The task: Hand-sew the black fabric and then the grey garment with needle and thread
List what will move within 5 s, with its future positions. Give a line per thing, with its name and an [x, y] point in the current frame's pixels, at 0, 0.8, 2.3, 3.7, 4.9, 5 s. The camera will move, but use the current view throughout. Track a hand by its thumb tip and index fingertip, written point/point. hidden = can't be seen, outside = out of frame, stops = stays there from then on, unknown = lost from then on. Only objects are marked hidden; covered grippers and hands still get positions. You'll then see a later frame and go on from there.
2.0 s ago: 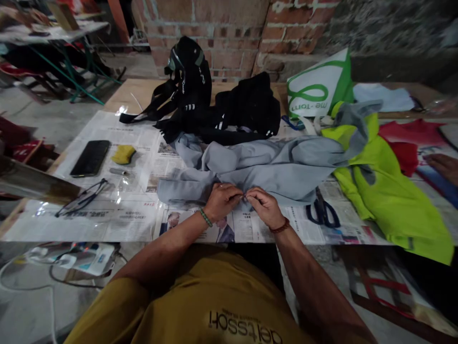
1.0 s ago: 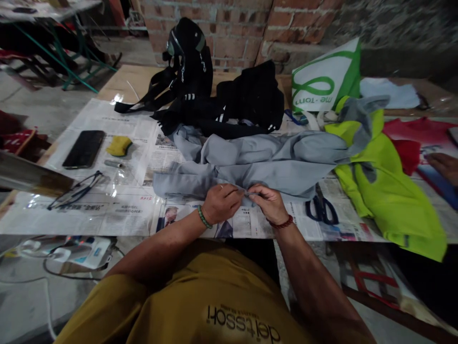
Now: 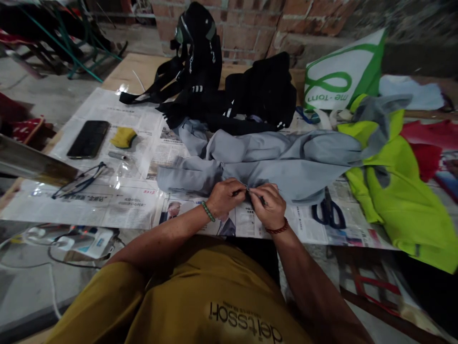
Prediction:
left hand: [242, 190]/[246, 194] [251, 197]/[245, 200] [248, 239]/[239, 246] [138, 278]/[147, 262] unknown
right hand: [252, 193]/[247, 193] [253, 192]/[250, 192] [256, 183]/[254, 185] [259, 184]/[260, 182] [285, 191]/[280, 185] [284, 190]/[279, 184]

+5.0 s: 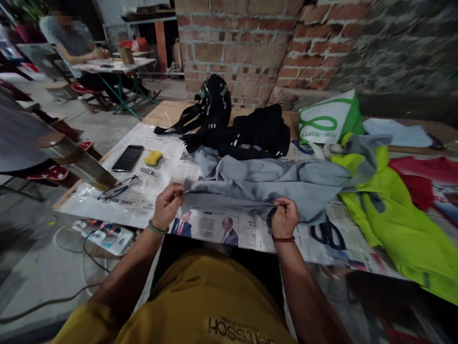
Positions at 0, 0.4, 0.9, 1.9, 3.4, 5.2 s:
left hand: [183, 195]/[188, 192] [205, 180]/[206, 177] [230, 192]/[233, 189] [233, 188]/[234, 190] [233, 192]/[236, 196] [151, 264]/[160, 258]
right hand: [280, 205]/[276, 200] [256, 190]/[253, 186] [245, 187]/[244, 188] [241, 194]/[240, 194] [237, 193]/[238, 195] unknown

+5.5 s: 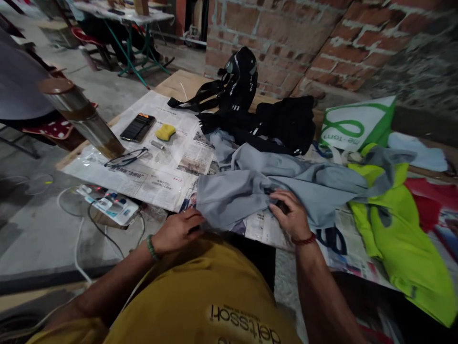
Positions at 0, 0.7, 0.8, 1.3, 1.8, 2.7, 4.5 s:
grey garment: [276, 184] [285, 180] [286, 179] [283, 178] [281, 179] stops
left hand: [201, 230]/[205, 223] [211, 145]/[215, 144] [208, 140]/[212, 140] [169, 145]/[171, 142] [159, 146]/[160, 143] [162, 134]/[164, 134] [172, 133]/[173, 134]
right hand: [270, 205]/[270, 198] [281, 199]/[278, 197] [288, 195]/[284, 193] [279, 194]/[279, 188] [277, 195]/[275, 192] stops

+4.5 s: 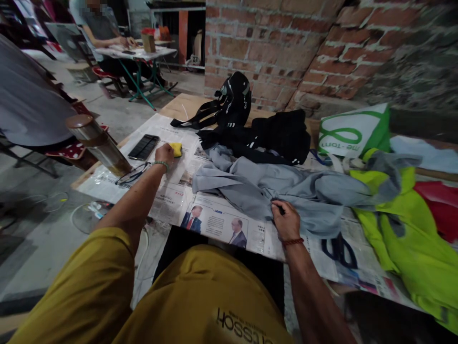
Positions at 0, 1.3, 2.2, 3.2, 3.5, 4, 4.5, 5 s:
sewing needle with thread: [172, 147] [251, 230] [330, 245] outside outside outside [278, 198] [274, 190]
left hand: [173, 151]/[174, 152] [254, 234]/[250, 233] [247, 257]/[241, 256] [213, 222]/[210, 222] [216, 235]/[212, 230] [222, 240]/[220, 244] [253, 189]/[254, 189] [251, 191]/[251, 193]
right hand: [273, 205]/[271, 204] [253, 237]/[251, 231] [331, 242]/[329, 238] outside outside outside [279, 199]/[274, 195] [274, 189]/[271, 188]

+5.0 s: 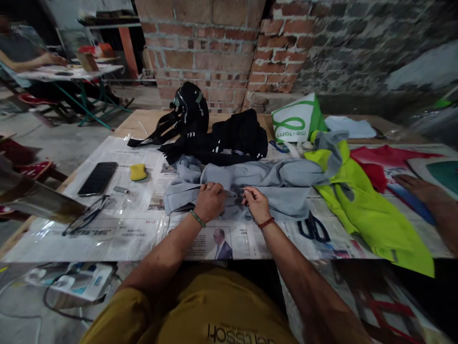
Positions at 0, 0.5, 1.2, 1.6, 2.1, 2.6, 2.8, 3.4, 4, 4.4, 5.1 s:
sewing needle with thread: [245, 190] [258, 192] [234, 193] [231, 198] [230, 199] [230, 201] [230, 201] [232, 203] [231, 201] [229, 200] [225, 200]
left hand: [224, 198]/[224, 199] [241, 211]/[238, 211] [227, 205]/[226, 205] [228, 206]/[229, 205] [230, 202]/[230, 201] [231, 204]/[230, 203] [231, 204]/[230, 204] [232, 203]/[230, 203] [231, 202]/[228, 204] [231, 201]/[227, 204] [224, 208]/[223, 206]
right hand: [245, 190]/[242, 189] [258, 195]/[256, 195] [237, 194]/[231, 191] [236, 197]/[227, 198] [235, 200]/[228, 201] [233, 201]/[230, 204] [233, 203]/[229, 204] [233, 206]/[230, 207] [234, 205]/[231, 207] [235, 205]/[228, 201] [227, 197]/[229, 200]

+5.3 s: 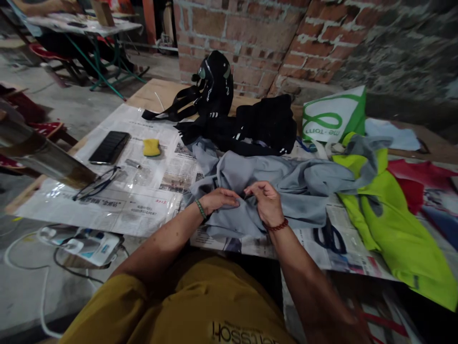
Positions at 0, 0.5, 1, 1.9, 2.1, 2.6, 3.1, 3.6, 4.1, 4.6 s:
sewing needle with thread: [250, 189] [259, 172] [290, 141] [325, 104] [332, 99] [288, 137] [243, 210] [240, 209] [241, 205] [241, 203]
right hand: [253, 184]/[254, 187] [259, 171]/[261, 173] [288, 136]/[291, 140] [323, 105]/[326, 100] [332, 100]/[335, 95] [287, 134]/[288, 137] [245, 212]/[241, 213] [242, 214]/[238, 216] [242, 209]/[238, 210] [243, 207]/[243, 204]

